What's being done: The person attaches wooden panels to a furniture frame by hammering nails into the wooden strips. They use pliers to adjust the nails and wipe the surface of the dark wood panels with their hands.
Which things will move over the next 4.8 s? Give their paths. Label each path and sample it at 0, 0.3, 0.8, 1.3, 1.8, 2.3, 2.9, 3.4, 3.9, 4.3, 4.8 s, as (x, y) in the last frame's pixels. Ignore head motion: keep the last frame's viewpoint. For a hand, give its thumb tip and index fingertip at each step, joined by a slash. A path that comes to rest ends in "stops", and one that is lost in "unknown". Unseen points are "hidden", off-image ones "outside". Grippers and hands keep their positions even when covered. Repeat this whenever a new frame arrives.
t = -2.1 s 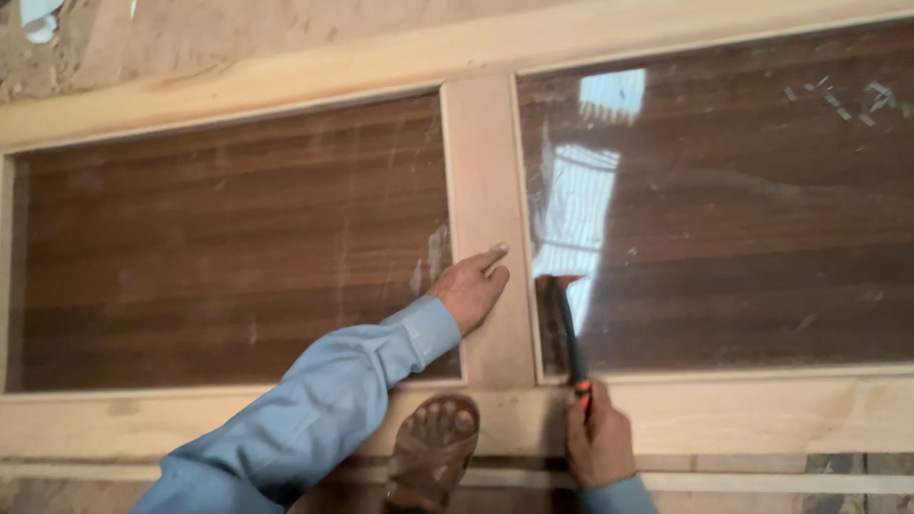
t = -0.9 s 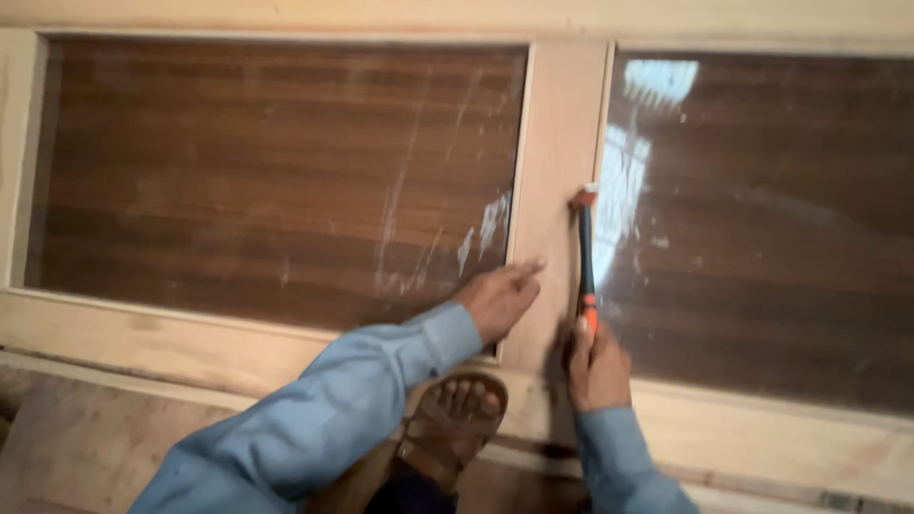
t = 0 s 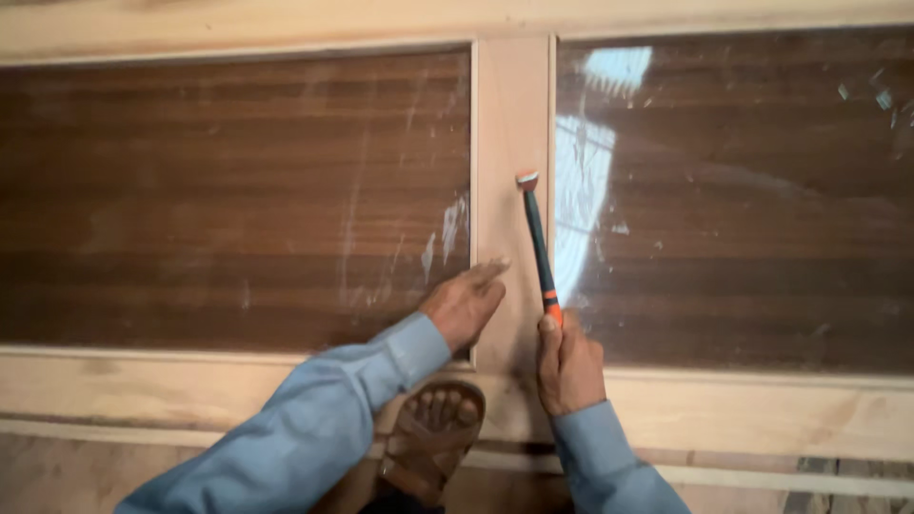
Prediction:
orange hammer with dark handle: (538, 246) (549, 244) (554, 231) (545, 243) (585, 296) (611, 389) (552, 442) (571, 431) (517, 448) (556, 420) (535, 385)
left hand: (496, 289)/(502, 279) (504, 286)/(511, 262) (498, 280)/(505, 258) (494, 288)/(501, 265) (500, 262)/(524, 226) (555, 261)/(553, 261) (599, 271)/(599, 270) (594, 289)/(602, 287) (602, 201)/(604, 191) (586, 199)/(596, 189) (587, 209)/(603, 186)
right hand: (551, 312)/(551, 320) (553, 310)/(551, 332) (561, 313)/(557, 316) (556, 308)/(552, 322) (584, 371)/(558, 387) (603, 456)/(581, 472) outside (576, 503)/(554, 484) (567, 479)/(563, 463) (587, 467)/(603, 445) (564, 439)/(573, 437)

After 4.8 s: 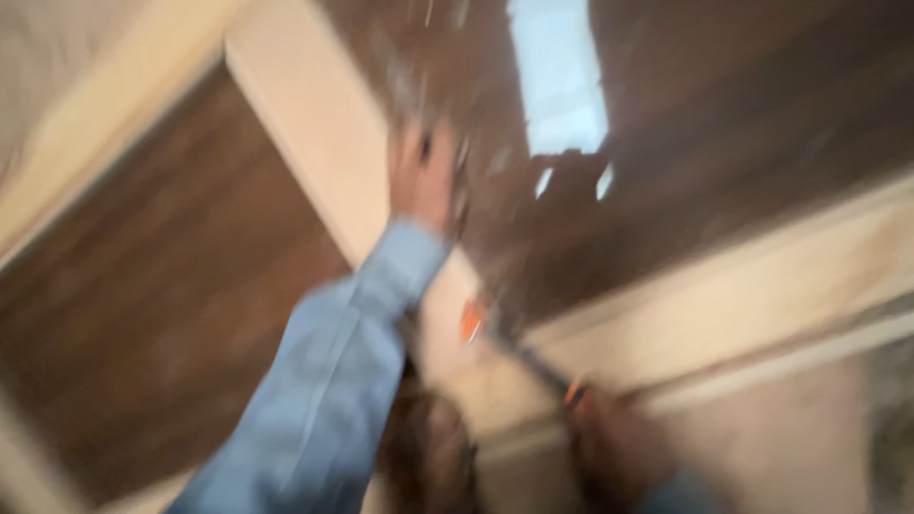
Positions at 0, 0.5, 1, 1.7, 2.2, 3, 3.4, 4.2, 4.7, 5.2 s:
orange hammer with dark handle: (526, 360) (568, 338) (626, 340) (621, 347) (621, 343) (555, 329) (683, 269) (729, 204) (719, 210) (709, 198)
small metal nail: hidden hidden (497, 246) (505, 275) hidden hidden hidden hidden hidden (514, 268)
left hand: (454, 163)/(448, 131) (450, 163)/(450, 157) (493, 256)/(499, 243) (499, 278)/(502, 268) (498, 282)/(497, 277) (489, 277)/(499, 275) (502, 279)/(504, 280) (476, 295)/(489, 280) (496, 283)/(496, 279) (523, 278)/(523, 271)
right hand: (575, 405)/(586, 395) (611, 399)/(614, 384) (637, 408)/(623, 409) (635, 415)/(624, 416) (635, 413)/(625, 404) (578, 402)/(573, 396) (651, 344)/(683, 349) (666, 291)/(702, 299) (666, 296)/(703, 297) (668, 290)/(712, 292)

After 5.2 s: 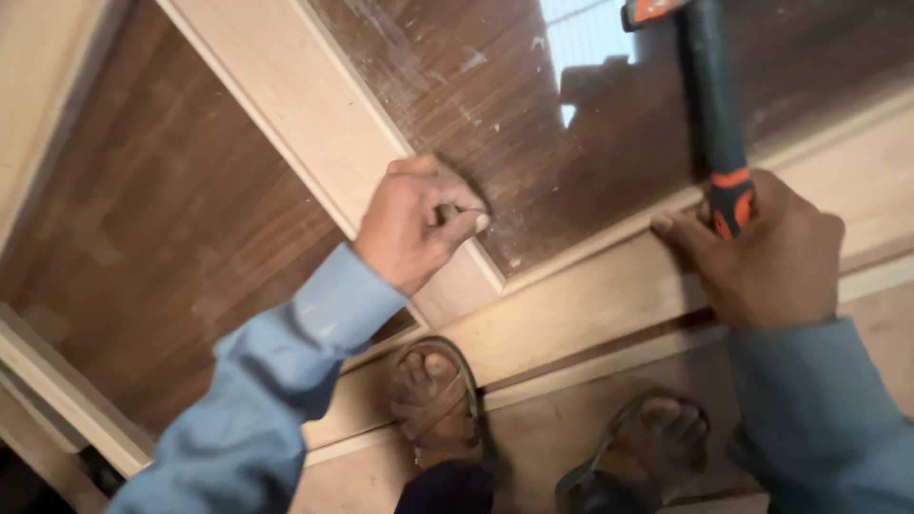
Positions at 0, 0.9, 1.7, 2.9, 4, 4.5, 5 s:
orange hammer with dark handle: (714, 100) (567, 244) (558, 251) (554, 247) (560, 244) (570, 232) (557, 235)
left hand: (480, 220)/(479, 213) (466, 214)/(472, 212) (470, 216)/(471, 213) (465, 216)/(466, 213) (445, 162)/(348, 98) (433, 152)/(379, 92) (464, 209)/(464, 198)
right hand: (660, 223)/(716, 221) (577, 328)/(576, 322) (568, 323)/(575, 337) (582, 306)/(587, 328) (578, 311)/(584, 338) (593, 307)/(601, 325) (583, 301)/(590, 325)

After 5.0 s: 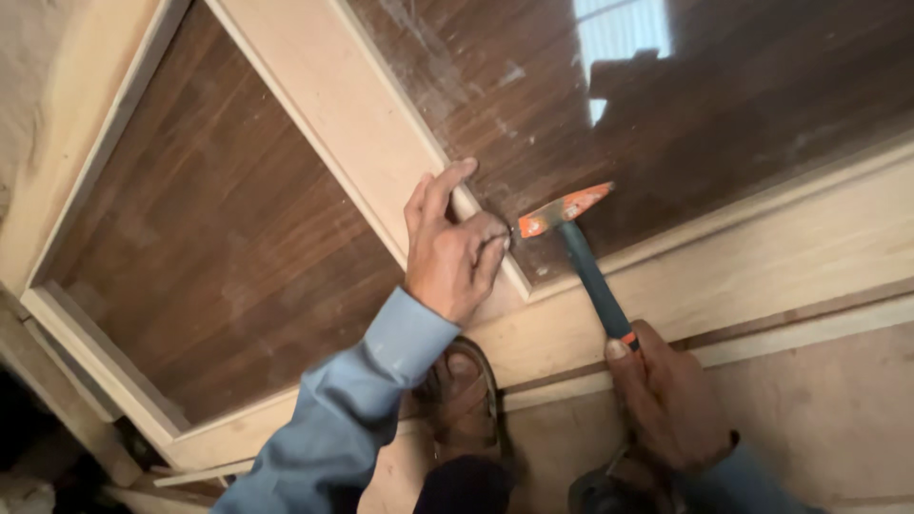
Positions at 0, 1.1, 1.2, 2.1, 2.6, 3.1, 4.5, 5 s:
orange hammer with dark handle: (590, 274) (596, 268) (593, 277) (591, 276) (667, 251) (592, 276) (575, 290) (609, 287)
left hand: (499, 246)/(500, 236) (480, 148)/(432, 87) (468, 148)/(436, 87) (448, 171)/(435, 92) (449, 172)/(433, 96) (453, 172)/(428, 96) (458, 167)/(427, 93) (451, 168)/(435, 87)
right hand: (615, 344)/(619, 365) (619, 340)/(621, 371) (616, 343)/(620, 365) (621, 342)/(618, 363) (658, 328)/(636, 348) (614, 340)/(611, 367) (603, 355)/(622, 341) (624, 359)/(615, 372)

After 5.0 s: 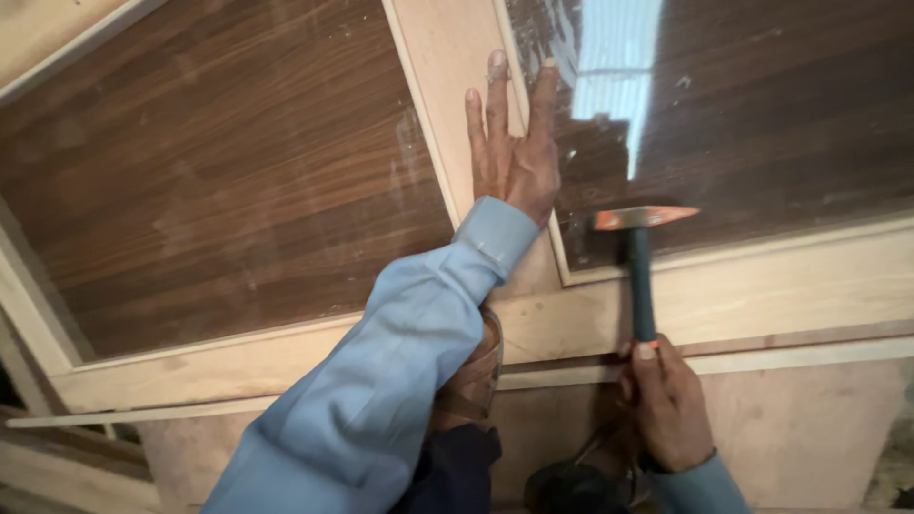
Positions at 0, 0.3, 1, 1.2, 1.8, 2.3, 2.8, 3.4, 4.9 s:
orange hammer with dark handle: (640, 280) (619, 275) (627, 264) (682, 251) (653, 266) (638, 270) (646, 267) (618, 279) (607, 272)
right hand: (645, 343)/(628, 356) (628, 337)/(619, 359) (651, 315)/(635, 343) (671, 319)/(649, 341) (644, 334)/(627, 349) (661, 332)/(636, 350) (639, 332)/(619, 351) (614, 337)/(599, 358) (597, 335)/(587, 342)

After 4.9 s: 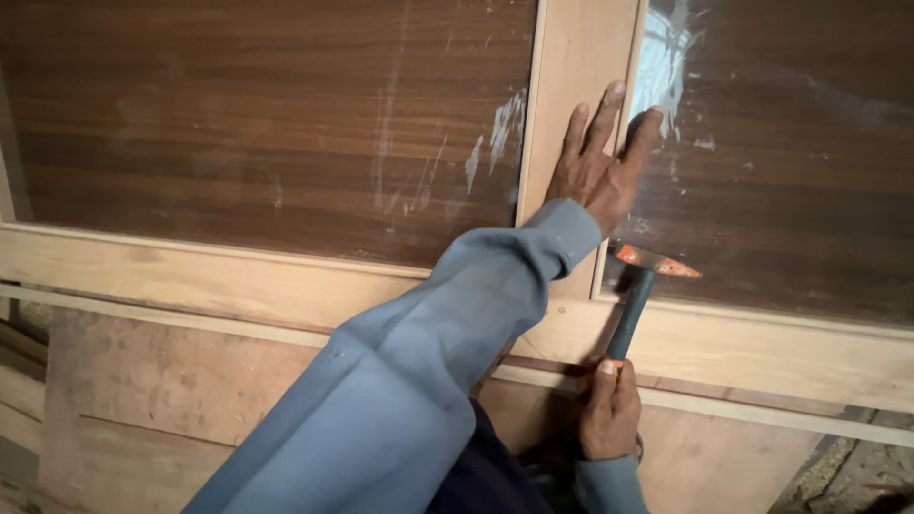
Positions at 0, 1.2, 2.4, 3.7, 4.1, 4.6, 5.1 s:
orange hammer with dark handle: (631, 310) (637, 307) (673, 317) (656, 329) (623, 306) (670, 330) (630, 309)
left hand: (609, 168)/(654, 107) (605, 163)/(657, 100) (598, 160)/(650, 100) (602, 161)/(653, 102) (595, 155)/(655, 93) (603, 156)/(659, 91) (608, 159)/(661, 91)
right hand: (608, 363)/(590, 367) (619, 362)/(598, 373) (624, 370)/(602, 373) (615, 378)/(602, 378) (588, 359)/(572, 360) (616, 374)/(604, 369) (605, 360)/(617, 356)

